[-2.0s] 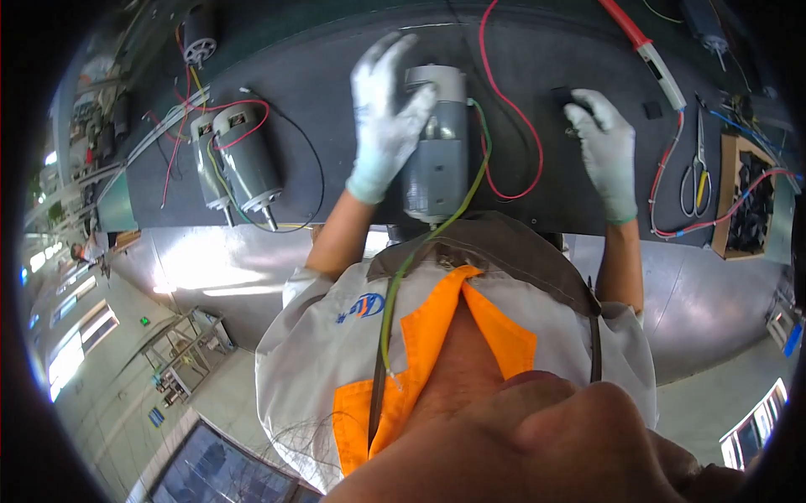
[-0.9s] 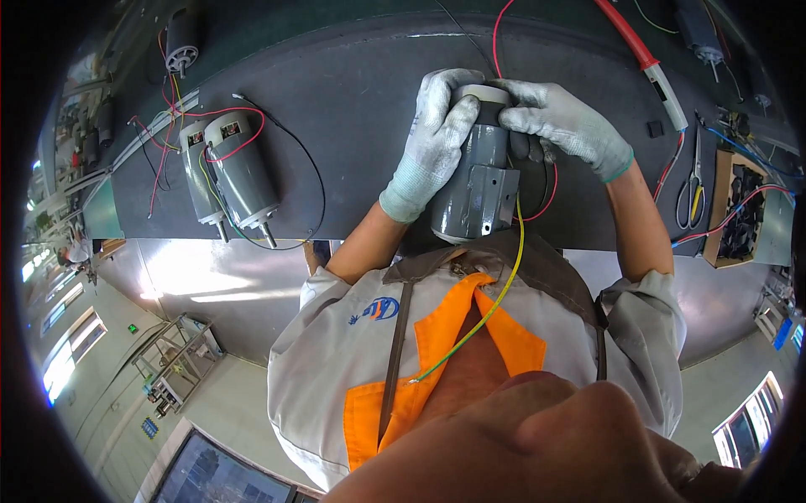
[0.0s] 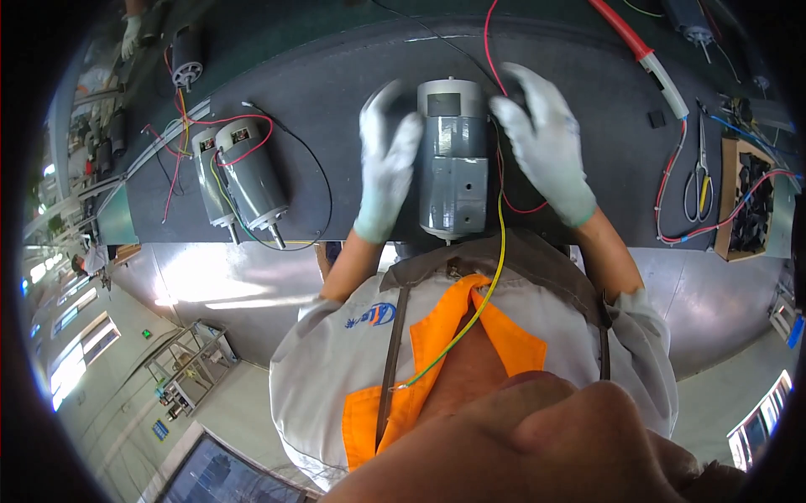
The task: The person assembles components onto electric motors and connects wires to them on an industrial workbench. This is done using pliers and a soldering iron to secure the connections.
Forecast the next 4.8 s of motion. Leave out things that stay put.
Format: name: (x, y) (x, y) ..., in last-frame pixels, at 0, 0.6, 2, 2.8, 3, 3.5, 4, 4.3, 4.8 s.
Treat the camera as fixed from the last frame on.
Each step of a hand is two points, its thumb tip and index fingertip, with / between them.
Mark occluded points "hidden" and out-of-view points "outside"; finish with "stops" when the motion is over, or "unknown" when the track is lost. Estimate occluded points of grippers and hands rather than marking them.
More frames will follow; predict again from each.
red and white test probe: (645, 55) (645, 55) (645, 55) (645, 55) (645, 55) (645, 54) outside outside (677, 99)
blue test lead with black clip: (740, 131) (740, 131) (654, 121) (672, 102) (655, 82) (670, 123) (645, 118) (646, 114) (662, 111)
left hand: (416, 120)/(398, 89) outside (387, 84)/(405, 74) (430, 81)/(443, 73) (423, 96)/(466, 93) (424, 81)/(457, 77) (376, 93)/(419, 81) (391, 84)/(433, 72) (431, 79)/(470, 74)
right hand: (497, 103)/(507, 80) (369, 7)/outside (488, 138)/(469, 121) (500, 105)/(474, 60) (475, 110)/(456, 58) (656, 82)/(662, 57) outside (356, 2)/outside (685, 140)/(693, 103)

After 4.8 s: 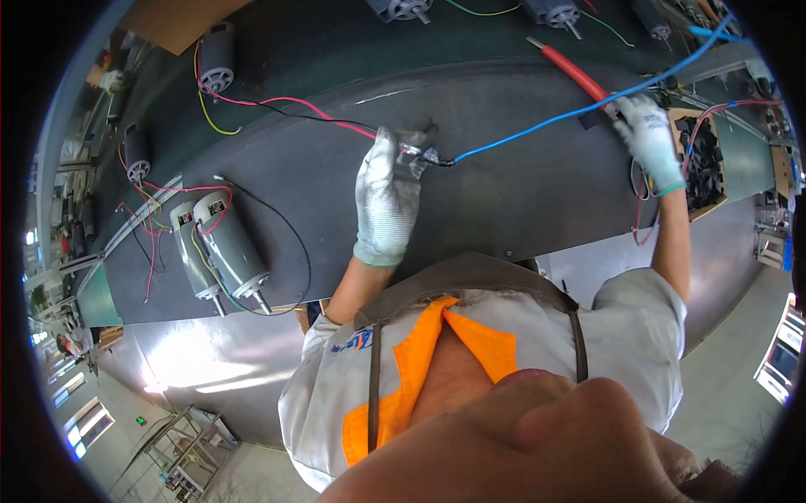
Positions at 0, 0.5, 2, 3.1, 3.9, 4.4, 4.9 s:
gray electric motor with wires: (401, 8) (401, 8) (447, 188) (447, 186) (448, 184) (462, 190) (515, 181)
red and white test probe: (598, 94) (614, 104) stops
blue test lead with black clip: (586, 109) (677, 109) stops
small black cover piece: (588, 119) (588, 119) hidden (455, 136) (452, 137) hidden hidden
left hand: (384, 134)/(414, 124) (140, 307)/(122, 318) (420, 123)/(430, 115) (438, 134)/(432, 119) (437, 134)/(420, 116) (446, 133)/(429, 102) (503, 125)/(509, 112)
right hand: (615, 128)/(615, 92) (461, 71)/(473, 56) (582, 116)/(592, 111) (462, 133)/(456, 133) (459, 146)/(440, 114) (448, 123)/(445, 111) (700, 171)/(702, 163)

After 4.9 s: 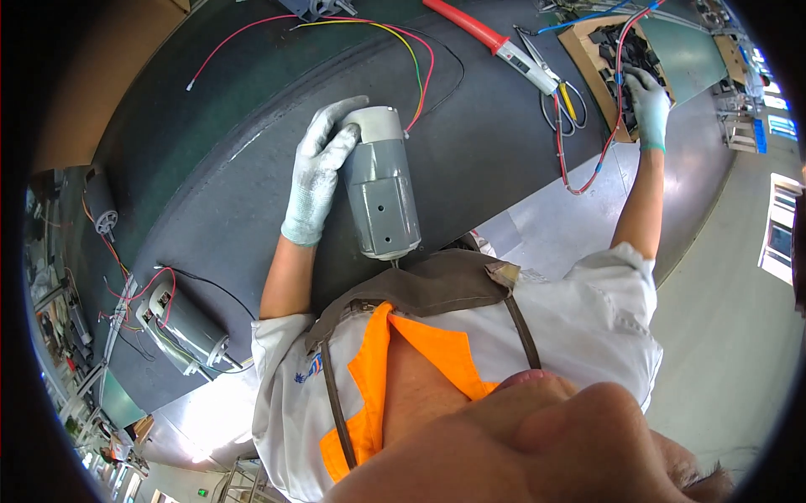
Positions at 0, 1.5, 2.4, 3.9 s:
gray electric motor with wires: (380, 182) (332, 216) (331, 215) (147, 134)
small black cover piece: hidden (322, 161) (304, 172) hidden
left hand: (354, 126)/(362, 105) (298, 167)/(302, 154) (309, 174)/(289, 151) (182, 258)/(171, 238)
right hand: (627, 75)/(627, 66) (321, 150)/(313, 121) (301, 154)/(299, 141) (496, 57)/(495, 51)

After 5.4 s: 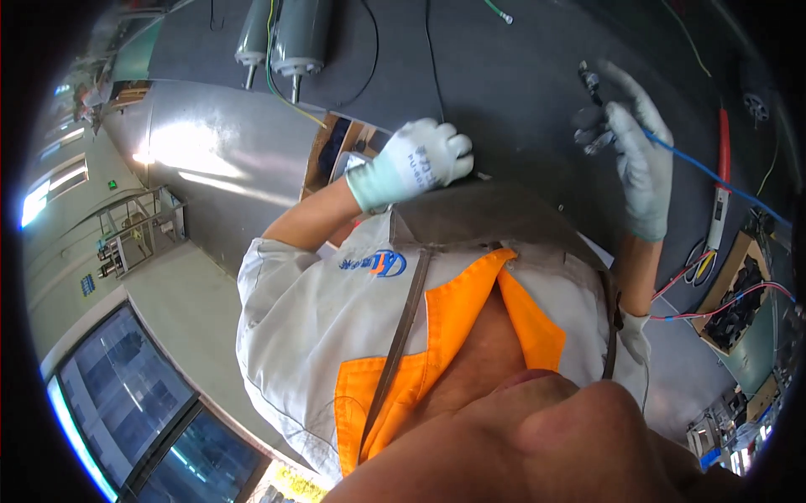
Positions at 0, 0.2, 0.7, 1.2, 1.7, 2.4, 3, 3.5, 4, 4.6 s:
red and white test probe: (723, 182) (723, 182) (723, 182) (723, 182) (723, 182) (723, 182) (615, 22) outside (709, 159) (709, 159)
blue test lead with black clip: (705, 169) (708, 170) (720, 171) (715, 164) (713, 175) (705, 167) (707, 194) (709, 177) (732, 204) (759, 237)
left hand: (455, 164)/(471, 158) (495, 126)/(502, 107) (521, 100)/(535, 99) (528, 106)/(537, 103) (527, 105)/(540, 93) (554, 98)/(557, 96) (540, 89)/(548, 90) (519, 55)/(528, 56) (552, 85)/(559, 88) outside
right hand: (616, 105)/(596, 78) (599, 116)/(580, 91) (598, 132)/(582, 114) (590, 132)/(574, 119) (591, 133)/(576, 120) (605, 158)/(600, 114) (642, 48)/(638, 29) outside (648, 183)/(677, 128) outside

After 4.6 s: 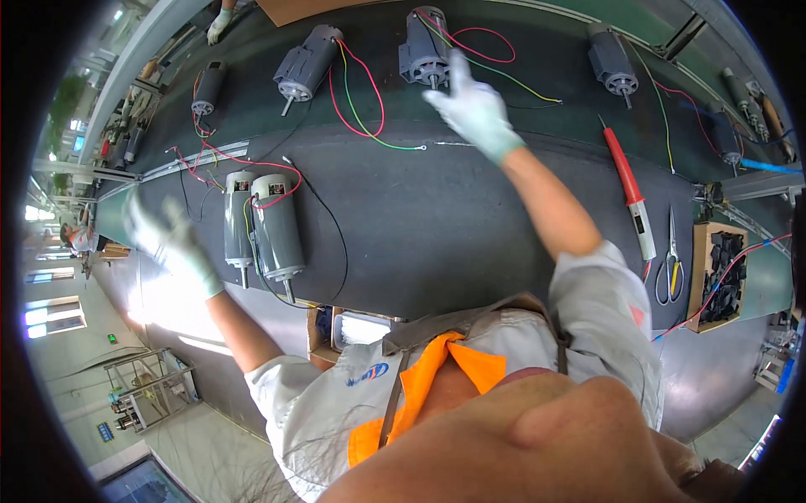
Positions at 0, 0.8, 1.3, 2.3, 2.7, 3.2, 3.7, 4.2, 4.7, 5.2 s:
gray electric motor with wires: (426, 48) (475, 202) (465, 240) (475, 242) (476, 244) (478, 242) (479, 241) (498, 258) (501, 259) (492, 249)
left hand: (164, 197)/(136, 183) (485, 130)/(464, 96) (430, 164)/(440, 152) (471, 180)/(481, 166) (477, 185)/(484, 170) (486, 192)/(488, 175) (487, 200)/(481, 168) (508, 200)/(515, 163) (499, 205)/(503, 190) (477, 186)/(489, 177)
right hand: (440, 106)/(452, 63) (594, 277)/(596, 251) (713, 236)/(706, 242) (513, 187)/(504, 190) (516, 195)/(506, 196) (504, 197)/(489, 186) (496, 207)/(492, 171) (537, 195)/(542, 177) (712, 232)/(714, 237) (688, 225)/(689, 215)

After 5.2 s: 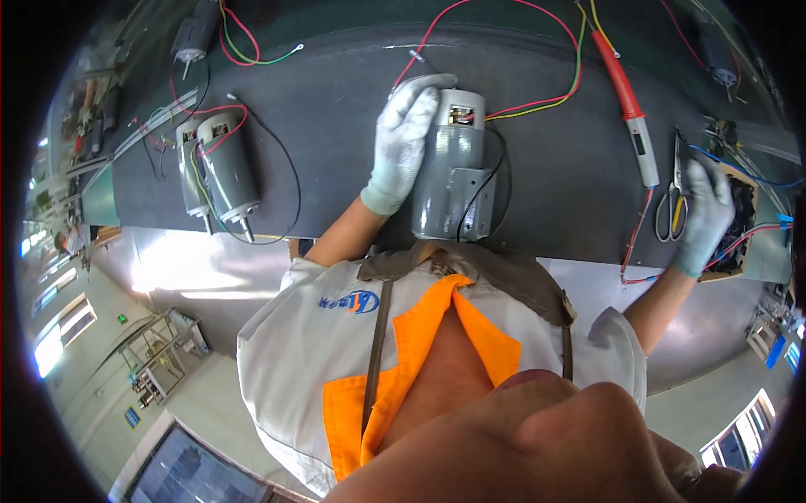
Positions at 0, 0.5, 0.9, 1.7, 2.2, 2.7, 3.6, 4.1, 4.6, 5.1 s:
gray electric motor with wires: (452, 166) (458, 170) (458, 170) (449, 170) (431, 155) (435, 153) outside stops
blue test lead with black clip: (730, 165) (730, 165) (730, 165) (730, 165) (730, 165) (730, 165) (730, 165) (760, 172) (624, 251) (645, 186)
small black cover piece: hidden (474, 120) (473, 119) (460, 119) (440, 113) (419, 107) hidden hidden hidden hidden
left hand: (432, 95)/(449, 85) (439, 101)/(458, 88) (456, 107)/(465, 90) (450, 119)/(452, 86) (415, 100)/(420, 74) (403, 116)/(392, 85) (364, 43)/(387, 31) (331, 272)/(340, 265) (394, 128)/(412, 118) (437, 96)/(459, 87)
right hand: (696, 161)/(698, 150) (493, 113)/(487, 107) (481, 114)/(477, 106) (469, 131)/(470, 89) (425, 97)/(437, 78) (452, 123)/(454, 93) (370, 170)/(371, 156) (723, 150)/(719, 143) (485, 175)/(460, 148) (502, 139)/(481, 80)

